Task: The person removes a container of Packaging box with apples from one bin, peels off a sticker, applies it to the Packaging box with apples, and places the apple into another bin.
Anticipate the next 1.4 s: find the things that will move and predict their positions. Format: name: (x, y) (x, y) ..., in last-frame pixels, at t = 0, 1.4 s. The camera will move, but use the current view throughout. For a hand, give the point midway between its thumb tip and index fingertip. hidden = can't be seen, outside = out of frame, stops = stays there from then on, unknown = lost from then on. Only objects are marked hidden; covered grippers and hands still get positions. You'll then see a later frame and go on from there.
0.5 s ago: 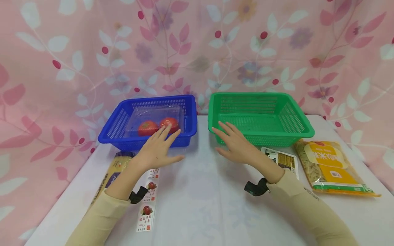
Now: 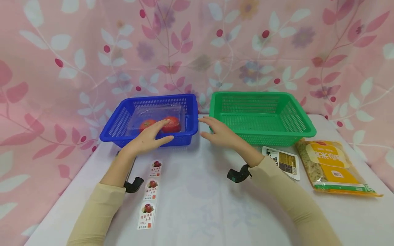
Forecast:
left hand: (169, 129) (135, 115)
right hand: (197, 125) (174, 114)

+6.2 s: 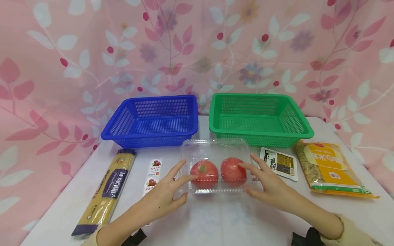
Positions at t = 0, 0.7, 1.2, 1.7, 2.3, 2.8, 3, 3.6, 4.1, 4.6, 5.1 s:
single apple label sticker: (155, 167) (155, 167) (155, 167) (155, 167) (155, 167) (155, 167) (155, 166) (160, 171) (161, 169) (165, 168) (184, 164)
left hand: (191, 187) (190, 187) (190, 187) (173, 178) (156, 179) (154, 183) (155, 185) (157, 182) (158, 178) (160, 180) (174, 181)
right hand: (241, 177) (240, 180) (239, 181) (240, 181) (223, 169) (212, 168) (210, 173) (206, 179) (204, 181) (200, 181) (194, 181)

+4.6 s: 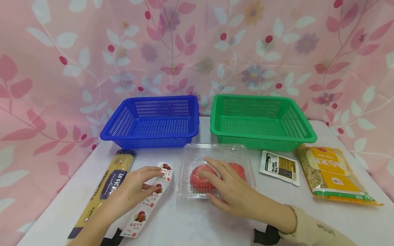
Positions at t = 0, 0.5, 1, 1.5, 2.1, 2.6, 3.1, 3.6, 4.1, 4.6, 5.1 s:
white strip of apple stickers: (151, 200) (173, 197) (191, 197) (197, 196) (201, 193) (201, 189) (183, 190) (161, 186) (155, 181) (154, 182) (151, 184)
single apple label sticker: (165, 172) (184, 168) (199, 171) (200, 171) (208, 169) (212, 162) (219, 151) (223, 150) stops
left hand: (159, 183) (174, 186) (188, 188) (193, 190) (195, 191) (192, 192) (178, 189) (158, 174) (154, 168) (154, 170) (153, 173)
right hand: (201, 185) (194, 186) (198, 186) (204, 184) (213, 171) (217, 164) (221, 158) (226, 156) stops

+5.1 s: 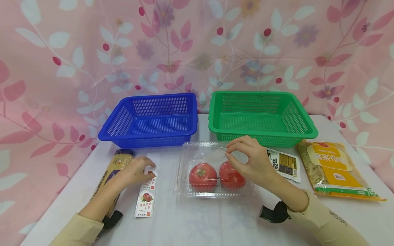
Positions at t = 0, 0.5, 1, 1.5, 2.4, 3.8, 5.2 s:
white strip of apple stickers: (149, 184) (140, 207) stops
single apple label sticker: (222, 149) (220, 149) (220, 148) (216, 149) (216, 146) (215, 156) (214, 161)
left hand: (152, 173) (150, 165) (168, 158) (203, 157) (207, 145) (209, 152) (208, 158)
right hand: (225, 157) (224, 156) (224, 155) (222, 156) (220, 153) (218, 168) (215, 170)

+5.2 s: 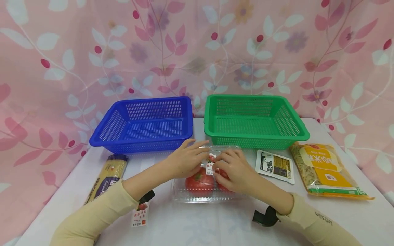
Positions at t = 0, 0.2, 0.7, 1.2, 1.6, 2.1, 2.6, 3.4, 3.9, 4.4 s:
left hand: (205, 161) (208, 162) (210, 165) (206, 167) (203, 170) (200, 174) (177, 164) (185, 183) (186, 184) (188, 185)
right hand: (213, 174) (208, 176) (206, 177) (209, 182) (213, 182) (219, 180) (241, 166) (239, 176) (235, 182) (235, 184)

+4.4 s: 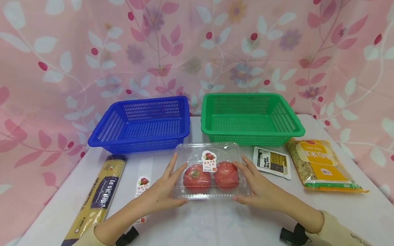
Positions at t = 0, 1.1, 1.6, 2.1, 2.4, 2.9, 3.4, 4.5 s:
clear plastic box of red fruit: (209, 172) (212, 168) (216, 157) (224, 142) (227, 133) (235, 119) (240, 111) (245, 111)
single apple label sticker: (209, 161) (212, 156) (216, 145) (223, 130) (226, 122) (234, 108) (239, 99) (244, 102)
left hand: (186, 182) (186, 180) (190, 168) (197, 152) (200, 143) (210, 126) (217, 114) (227, 113)
right hand: (232, 180) (237, 172) (242, 161) (250, 145) (253, 137) (259, 119) (260, 107) (261, 107)

